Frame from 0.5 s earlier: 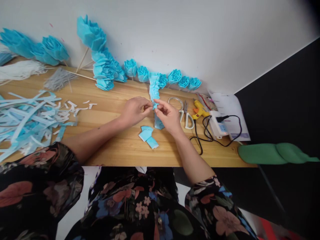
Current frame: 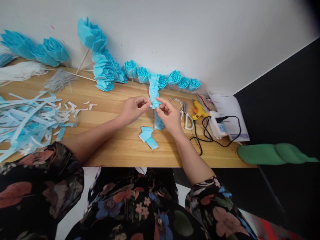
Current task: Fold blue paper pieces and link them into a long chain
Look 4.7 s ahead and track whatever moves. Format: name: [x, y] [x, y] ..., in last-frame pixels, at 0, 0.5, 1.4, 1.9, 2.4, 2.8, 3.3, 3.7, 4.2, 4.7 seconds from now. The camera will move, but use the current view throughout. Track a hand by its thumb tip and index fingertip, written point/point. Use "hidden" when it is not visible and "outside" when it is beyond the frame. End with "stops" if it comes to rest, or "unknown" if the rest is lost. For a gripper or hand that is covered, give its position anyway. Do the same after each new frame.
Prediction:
small blue paper petal piece: [155, 104] [157, 99] [153, 110] [153, 108] [154, 110] stops
small white tape backing strip: [150, 105] [134, 104] [108, 104] stops
right hand: [156, 109]/[155, 99] [160, 105]/[160, 95] [156, 106]/[152, 108] [156, 107]/[155, 110] stops

